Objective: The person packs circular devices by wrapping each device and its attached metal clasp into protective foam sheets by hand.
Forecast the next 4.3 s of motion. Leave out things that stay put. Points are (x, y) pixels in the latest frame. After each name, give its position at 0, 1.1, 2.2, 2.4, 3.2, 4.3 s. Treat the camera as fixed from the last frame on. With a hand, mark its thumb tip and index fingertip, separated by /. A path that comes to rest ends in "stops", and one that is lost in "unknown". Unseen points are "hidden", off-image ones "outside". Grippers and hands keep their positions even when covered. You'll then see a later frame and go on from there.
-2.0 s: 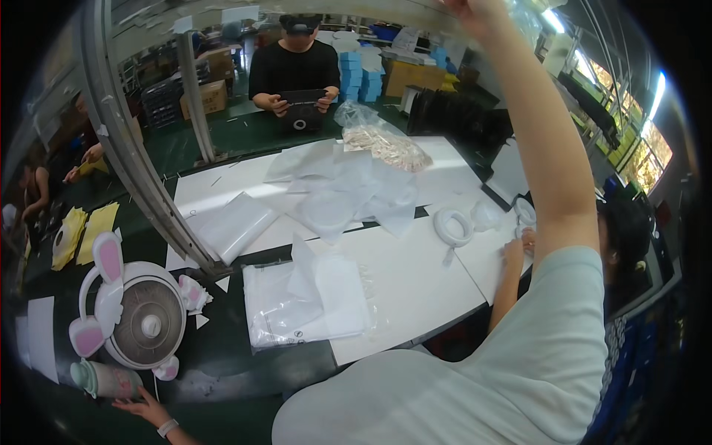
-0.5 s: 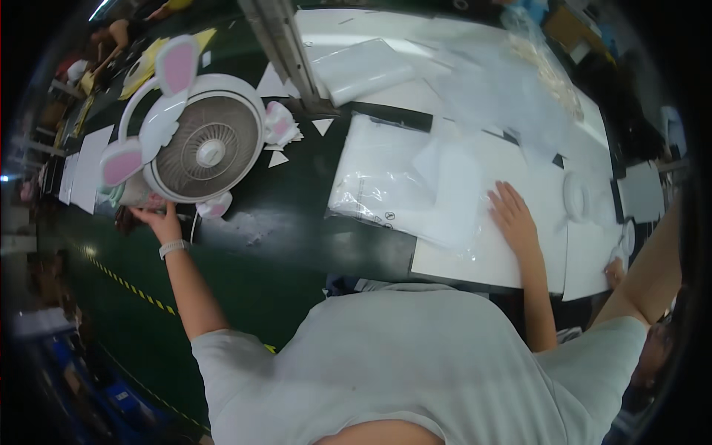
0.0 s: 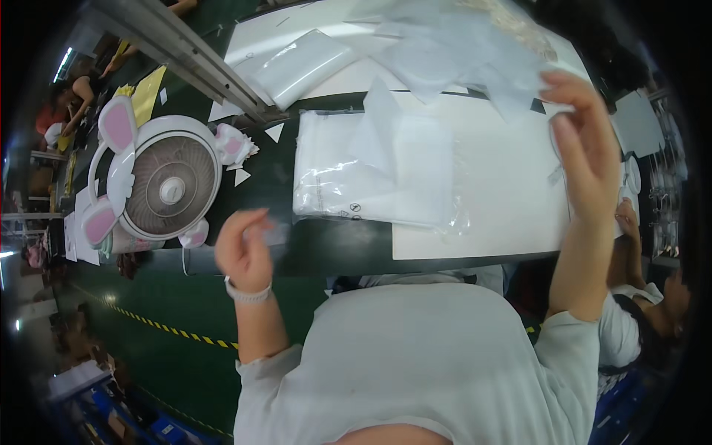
white ring device with green stripe and clasp: (557, 139) (557, 139) (543, 180) (540, 181) (489, 151) (500, 182)
white foam wrapping sheet: (395, 150) (395, 150) (423, 152) (421, 152) (449, 155) (476, 194)
left hand: (255, 223)/(258, 210) (424, 175)/(418, 130) (415, 168)/(428, 141) (419, 173)/(430, 151) (427, 168)/(441, 140) (492, 194)/(511, 161)
right hand: (560, 121)/(554, 97) (549, 169)/(562, 142) (526, 215)/(532, 171) (539, 217)/(548, 173) (520, 164)/(512, 152) (497, 195)/(499, 139)

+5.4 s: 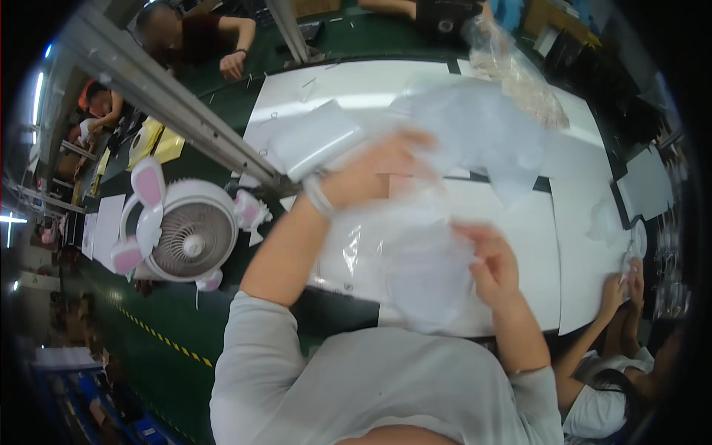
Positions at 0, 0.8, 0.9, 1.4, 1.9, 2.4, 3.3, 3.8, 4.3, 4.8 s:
white ring device with green stripe and clasp: (428, 278) (440, 260) (439, 264) (439, 266) (448, 250) hidden hidden hidden hidden hidden
white foam wrapping sheet: (428, 273) (438, 268) (439, 271) (437, 273) (448, 249) (392, 96) (386, 117) stops
small white paper scrap: hidden hidden hidden hidden (337, 147) (308, 268) hidden hidden hidden hidden
left hand: (398, 158)/(413, 156) (296, 102)/(280, 105) (305, 115)/(286, 115) (296, 113)/(289, 114) (334, 149)/(337, 145) (311, 268)/(312, 260) (372, 241)/(389, 230) (374, 249)/(396, 240) (377, 266)/(380, 262) (322, 231)/(318, 216)
right hand: (467, 265)/(477, 263) (496, 246)/(489, 246) (497, 246)/(489, 246) (494, 239)/(487, 240) (524, 205)/(516, 207) (455, 53)/(448, 54) (390, 258)/(382, 244) (387, 256)/(377, 240) (384, 277)/(379, 259) (365, 251)/(367, 245)

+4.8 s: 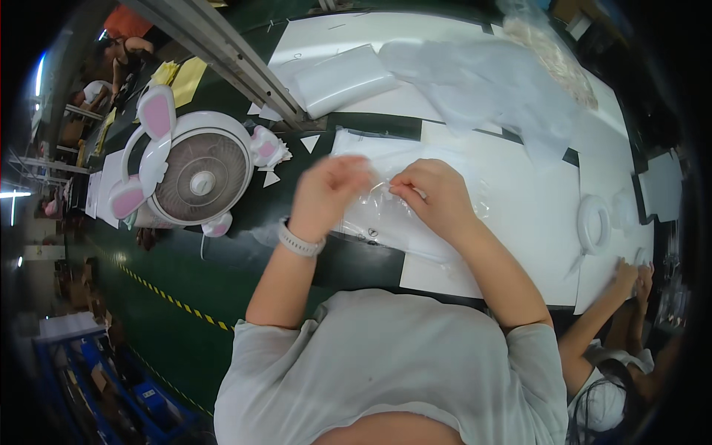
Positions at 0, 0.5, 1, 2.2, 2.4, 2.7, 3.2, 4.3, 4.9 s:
white ring device with green stripe and clasp: (593, 224) (593, 224) (593, 224) (593, 224) (593, 224) (593, 224) (593, 224) (595, 226) (543, 232)
small white paper scrap: hidden (271, 116) (444, 187) (414, 186) (410, 186) hidden hidden hidden hidden
left hand: (352, 168)/(349, 152) (280, 121)/(255, 104) (440, 186)/(446, 173) (370, 164)/(373, 160) (411, 184)/(424, 173) (432, 198)/(453, 182) (429, 196)/(442, 186) (441, 196)/(453, 168) (437, 205)/(457, 200)
right hand: (398, 193)/(401, 186) (411, 202)/(413, 198) (457, 193)/(459, 189) (650, 207)/(656, 203) (663, 192)/(667, 192) (588, 250)/(586, 222) (598, 250)/(598, 224) (605, 215)/(612, 187) (571, 246)/(560, 233)

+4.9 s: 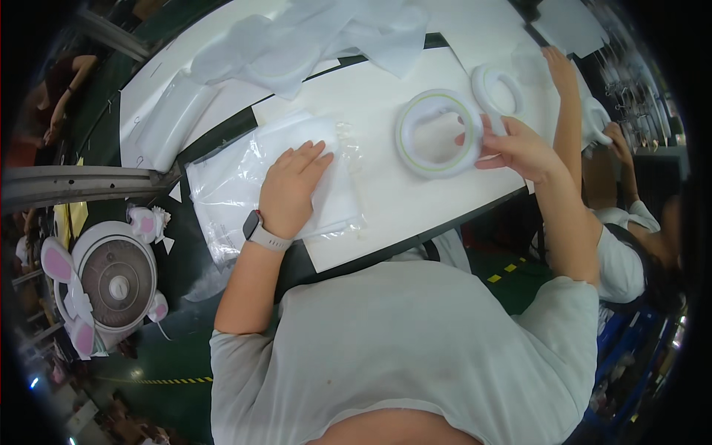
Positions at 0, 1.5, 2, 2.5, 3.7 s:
white ring device with green stripe and clasp: (438, 133) (338, 182) (355, 159) (375, 185) hidden
white foam wrapping sheet: (306, 172) (304, 187) (363, 206) (371, 214) outside
left hand: (311, 174)/(328, 157) (315, 174)/(329, 141) (350, 174)/(379, 153) (343, 193)/(361, 167) (281, 174)/(285, 165)
right hand: (480, 131)/(463, 123) (358, 181)/(354, 166) (360, 175)/(337, 80) (415, 211)/(418, 180) outside

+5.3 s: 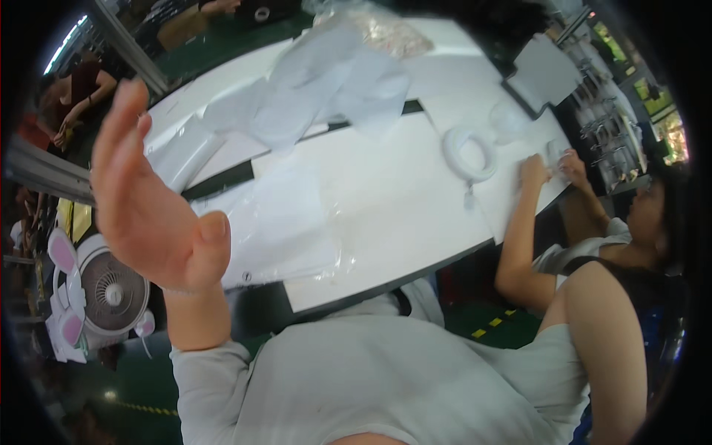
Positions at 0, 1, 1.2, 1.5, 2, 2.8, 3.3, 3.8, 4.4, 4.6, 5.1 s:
white ring device with green stripe and clasp: (469, 152) (469, 152) (469, 152) (469, 155) (426, 185) (370, 225) (357, 183) (322, 227) (313, 228) (308, 228) (312, 237)
white foam wrapping sheet: (289, 217) (289, 217) (289, 217) (289, 217) (289, 217) (289, 217) (299, 225) (291, 227) (302, 234) (293, 232) (263, 227)
left hand: (215, 208)/(127, 119) (314, 229)/(307, 192) (316, 229)/(311, 193) (313, 228)/(311, 195) (319, 229)/(303, 186) (310, 224)/(304, 189) (303, 217)/(303, 183) (292, 216)/(290, 172) (322, 242)/(322, 201) (315, 239)/(311, 209) (288, 219)/(289, 213)

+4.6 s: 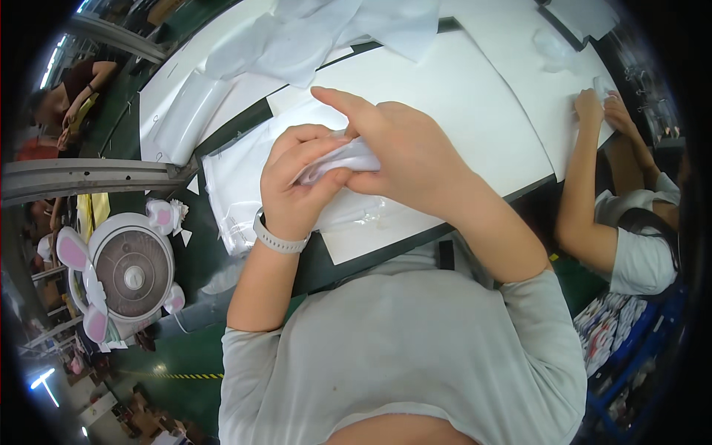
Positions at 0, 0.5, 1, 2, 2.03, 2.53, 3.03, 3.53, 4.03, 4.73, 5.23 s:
white ring device with green stripe and clasp: (343, 161) (350, 172) (341, 165) (325, 175) (325, 176) (336, 170) (352, 166) (346, 178) (300, 150) hidden hidden
white foam wrapping sheet: (325, 167) (284, 166) (280, 157) (276, 166) (275, 167) (281, 176) (333, 176) (349, 184) (283, 148) outside (283, 12)
left hand: (353, 174)/(344, 137) (316, 153)/(317, 145) (314, 145)/(315, 138) (322, 167)/(319, 149) (322, 168)/(317, 151) (317, 164)/(320, 142) (319, 165)/(322, 152) (346, 169)/(357, 152) (224, 155)/(242, 110) (296, 161)/(292, 141) (325, 192)/(335, 188)
right hand: (345, 174)/(322, 98) (363, 170)/(357, 153) (351, 163)/(353, 151) (341, 174)/(347, 160) (340, 176)/(346, 161) (331, 177)/(343, 164) (402, 181)/(403, 158) (377, 167)/(393, 150) (312, 87)/(326, 77) outside (403, 119)/(396, 114)

